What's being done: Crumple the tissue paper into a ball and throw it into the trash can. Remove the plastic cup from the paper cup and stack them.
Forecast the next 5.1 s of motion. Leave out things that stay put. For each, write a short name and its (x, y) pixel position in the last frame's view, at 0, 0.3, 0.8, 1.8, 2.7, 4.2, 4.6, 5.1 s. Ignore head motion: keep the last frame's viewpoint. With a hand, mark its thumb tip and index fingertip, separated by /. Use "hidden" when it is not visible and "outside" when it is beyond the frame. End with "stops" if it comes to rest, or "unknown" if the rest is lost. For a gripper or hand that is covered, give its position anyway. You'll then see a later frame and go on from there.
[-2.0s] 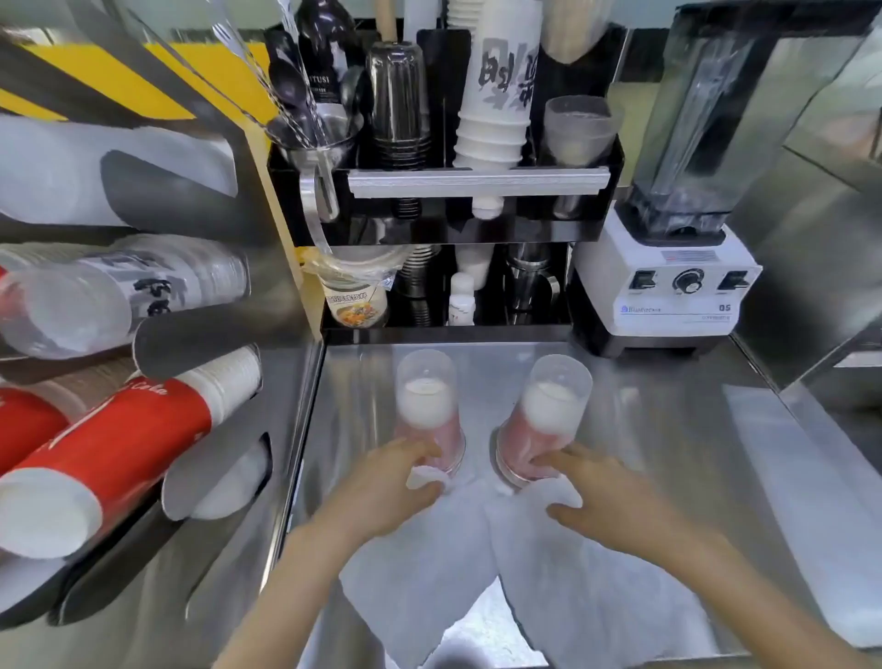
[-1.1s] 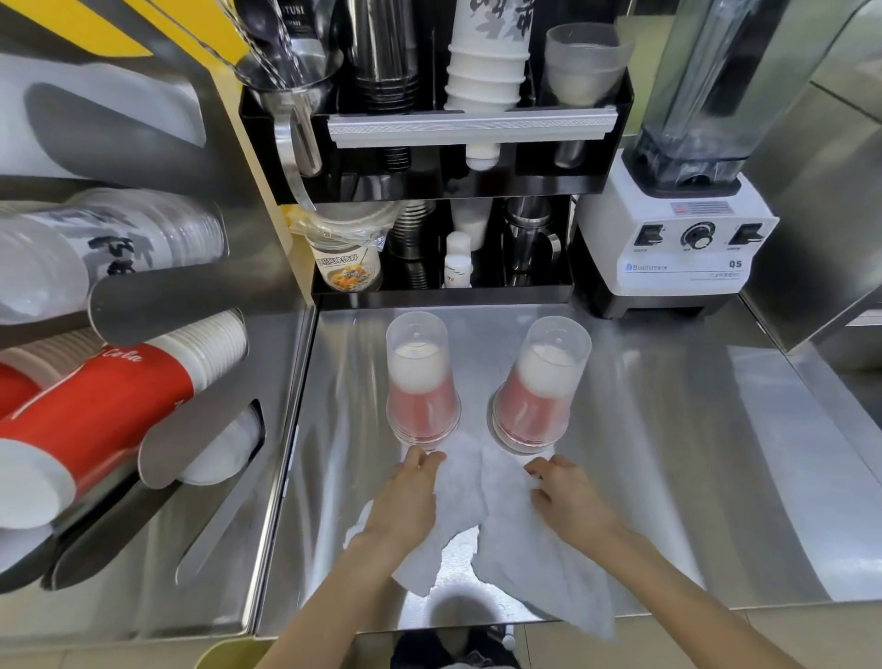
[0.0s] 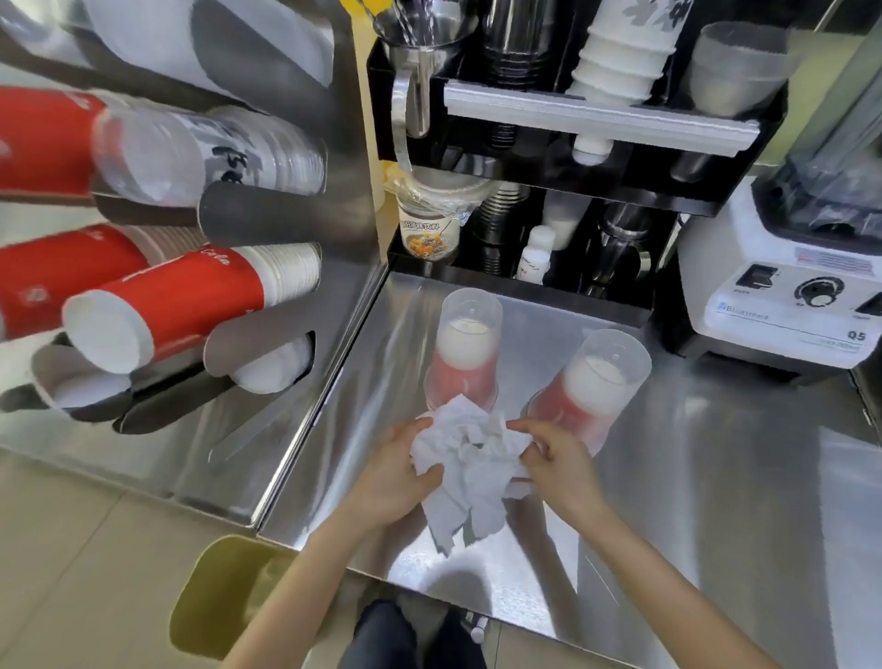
white tissue paper: (445, 466) (402, 477) (175, 592) outside (221, 611) (209, 656) stops
white tissue paper: (489, 472) (454, 469) (266, 549) (90, 627) (273, 596) (245, 635) stops
left hand: (442, 458)/(442, 415) (376, 464)/(382, 419) (177, 548)/(182, 519) outside/(16, 666) (232, 605)/(233, 594) outside outside (167, 563)/(149, 449)
right hand: (531, 445)/(500, 426) (474, 444)/(447, 420) (273, 502)/(280, 494) (91, 601)/(94, 584) (277, 583)/(279, 577) outside/(55, 599) outside/(69, 554) (254, 558)/(293, 449)

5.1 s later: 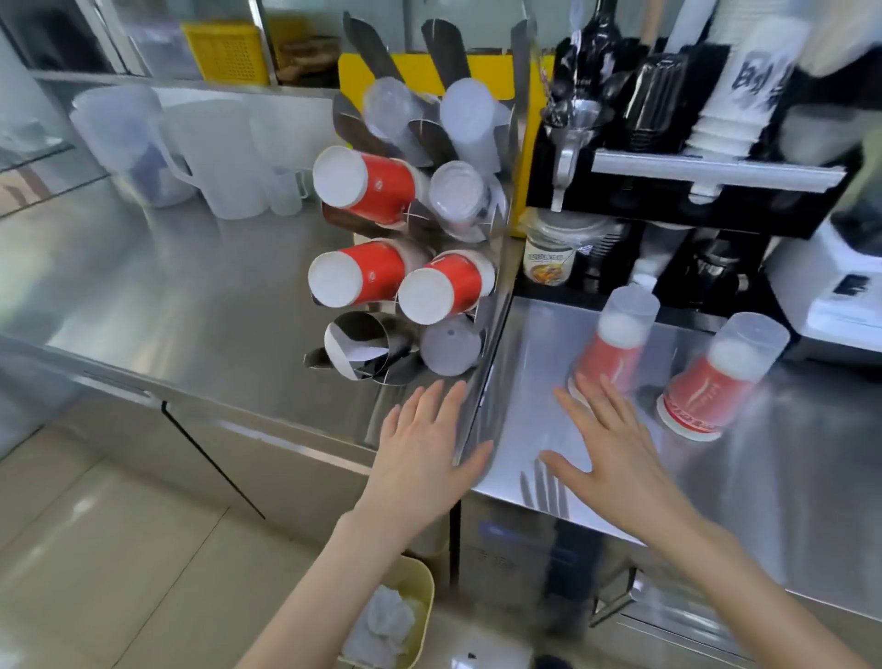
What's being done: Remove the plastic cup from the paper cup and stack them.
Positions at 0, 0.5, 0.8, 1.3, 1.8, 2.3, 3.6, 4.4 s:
tall frosted plastic cup: (616, 342) (616, 342) (614, 344) (609, 340) (615, 325) (651, 275) (593, 404) (575, 414)
left hand: (493, 430)/(463, 365) (624, 366)/(581, 306) (648, 361)/(591, 326) (658, 342)/(608, 327) (654, 332)/(613, 303) (703, 301)/(652, 254) (656, 377)/(598, 301) (715, 408)/(688, 366)
right hand: (538, 438)/(556, 369) (654, 356)/(667, 301) (641, 336)/(663, 285) (623, 328)/(628, 289) (639, 305)/(642, 266) (693, 273)/(703, 204) (660, 357)/(657, 308) (736, 352)/(753, 304)

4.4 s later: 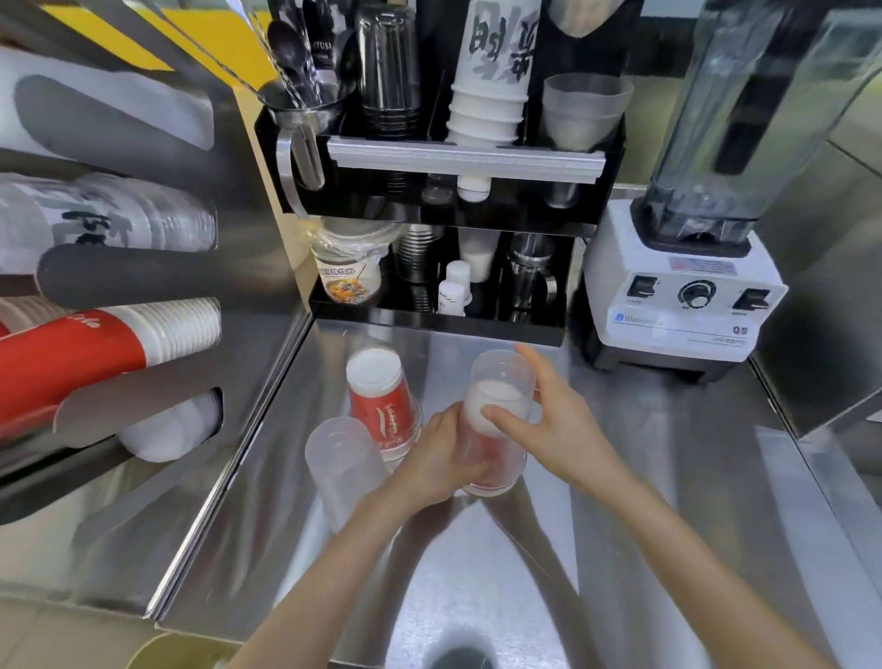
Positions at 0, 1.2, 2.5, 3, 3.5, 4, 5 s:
tall frosted plastic cup: (496, 418) (347, 326) (309, 467) stops
short clear plastic cup: (383, 407) (383, 407) (383, 407) (383, 407) (381, 395) (385, 390) (470, 470)
left hand: (491, 464)/(473, 406) (392, 423)/(361, 333) (331, 522)/(321, 443) (323, 378)/(321, 348) (376, 410)/(377, 369) (382, 395)/(379, 361) (470, 506)/(480, 423)
right hand: (486, 406)/(513, 335) (311, 340)/(364, 222) (282, 474)/(310, 399) (352, 385)/(386, 322) (359, 382)/(383, 340) (368, 367)/(389, 329) (462, 486)/(483, 409)

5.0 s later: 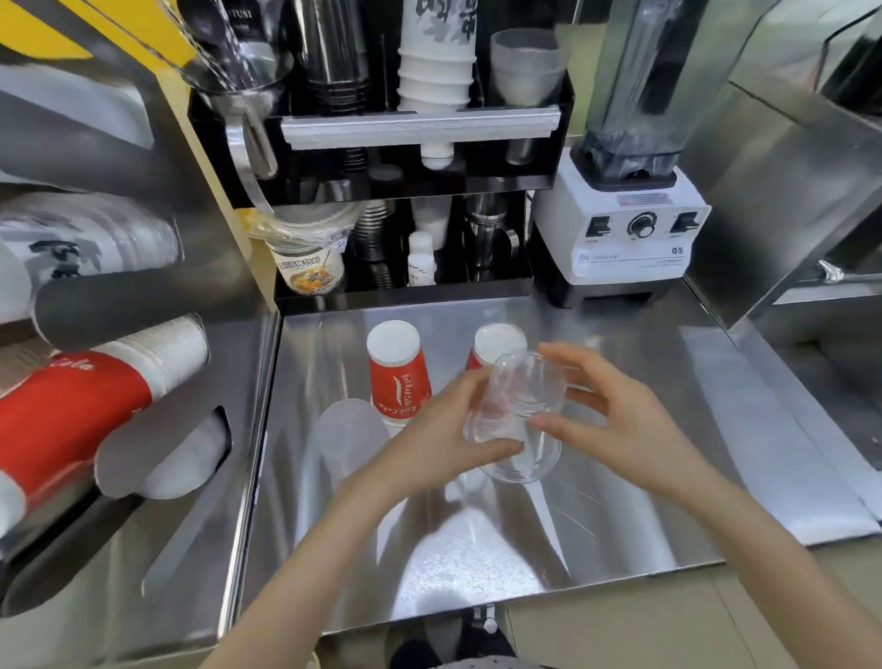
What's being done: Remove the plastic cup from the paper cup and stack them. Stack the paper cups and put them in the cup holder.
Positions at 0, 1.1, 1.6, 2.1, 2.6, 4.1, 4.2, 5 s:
red paper cup: (495, 349) (495, 349) (495, 349) (495, 349) (495, 349) (495, 371) (495, 370) (404, 280)
short clear plastic cup: (518, 414) (516, 457) (516, 457) (516, 457) (516, 457) (516, 457) (516, 457) hidden
short clear plastic cup: (495, 350) (495, 350) (491, 374) (493, 362) (536, 344) (516, 456) stops
left hand: (523, 445)/(509, 374) (498, 391)/(459, 355) (506, 399)/(467, 369) (503, 389)/(468, 356) (540, 408)/(506, 346) (504, 366)/(483, 313) (503, 367)/(485, 316) (424, 280)/(396, 209)
right hand: (524, 428)/(533, 356) (493, 385)/(532, 315) (485, 366)/(502, 325) (493, 354)/(510, 312) (544, 357)/(563, 289) (522, 372)/(513, 331) (519, 370)/(507, 329) (429, 278)/(414, 222)

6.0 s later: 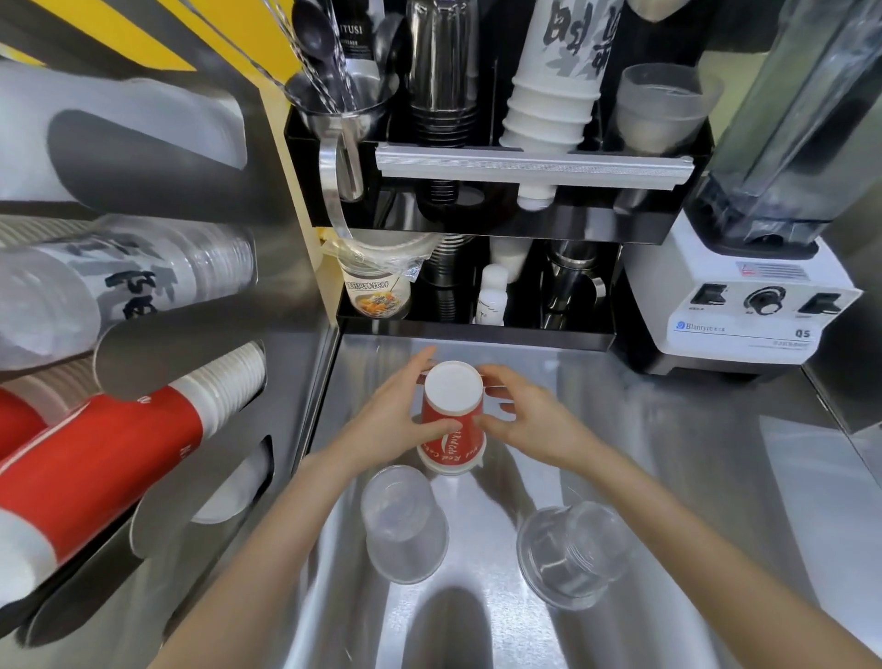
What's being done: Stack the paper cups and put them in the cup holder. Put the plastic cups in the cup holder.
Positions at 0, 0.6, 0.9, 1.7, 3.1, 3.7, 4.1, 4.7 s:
red paper cup: (452, 414) (453, 414) (458, 393) (359, 435) outside (21, 514) (12, 519) (12, 519)
left hand: (459, 425)/(439, 345) (464, 453)/(449, 387) (464, 433)/(443, 370) (289, 511)/(333, 371) outside outside outside (356, 613)/(332, 461)
right hand: (469, 415)/(469, 367) (448, 432)/(458, 367) (452, 412)/(465, 345) (352, 518)/(341, 348) outside (50, 575)/outside (129, 580)/(110, 431) (387, 585)/(428, 450)

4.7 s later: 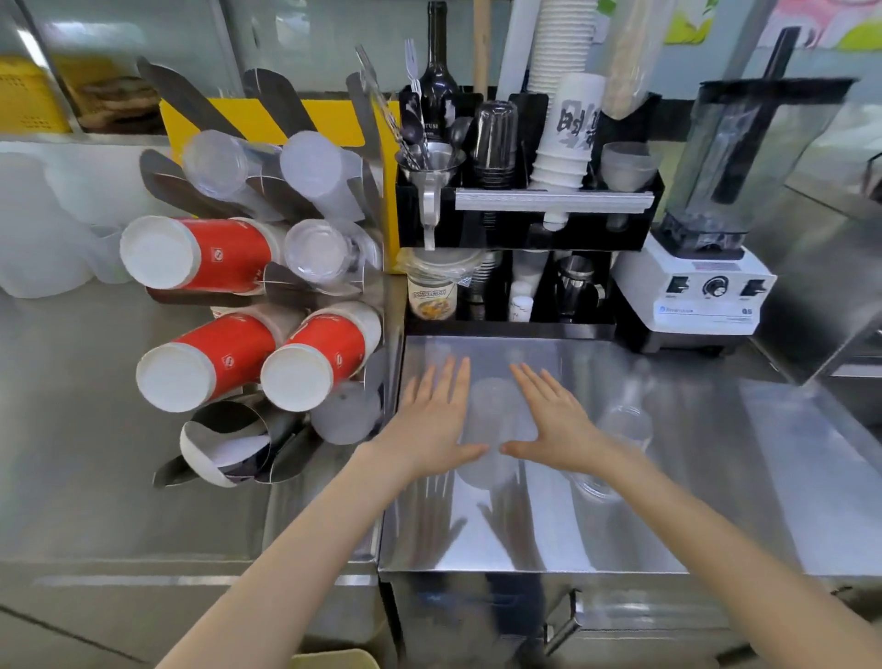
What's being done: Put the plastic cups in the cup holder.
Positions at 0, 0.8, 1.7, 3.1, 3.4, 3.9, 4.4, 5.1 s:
tall frosted plastic cup: (491, 432) (487, 439) (501, 368) (298, 110) (325, 143) (329, 167) (319, 167) (319, 167)
left hand: (488, 441)/(462, 354) (498, 479)/(477, 445) (493, 376)/(476, 357) (248, 58)/(281, 98) (293, 132)/(284, 107) (311, 173)/(299, 134) (369, 204)/(339, 119) (564, 378)/(553, 295)
right hand: (495, 444)/(513, 359) (489, 451)/(501, 396) (495, 399)/(506, 327) (296, 145)/(295, 37) (325, 167)/(320, 83) (315, 195)/(324, 118) (392, 221)/(407, 137) (580, 376)/(603, 298)

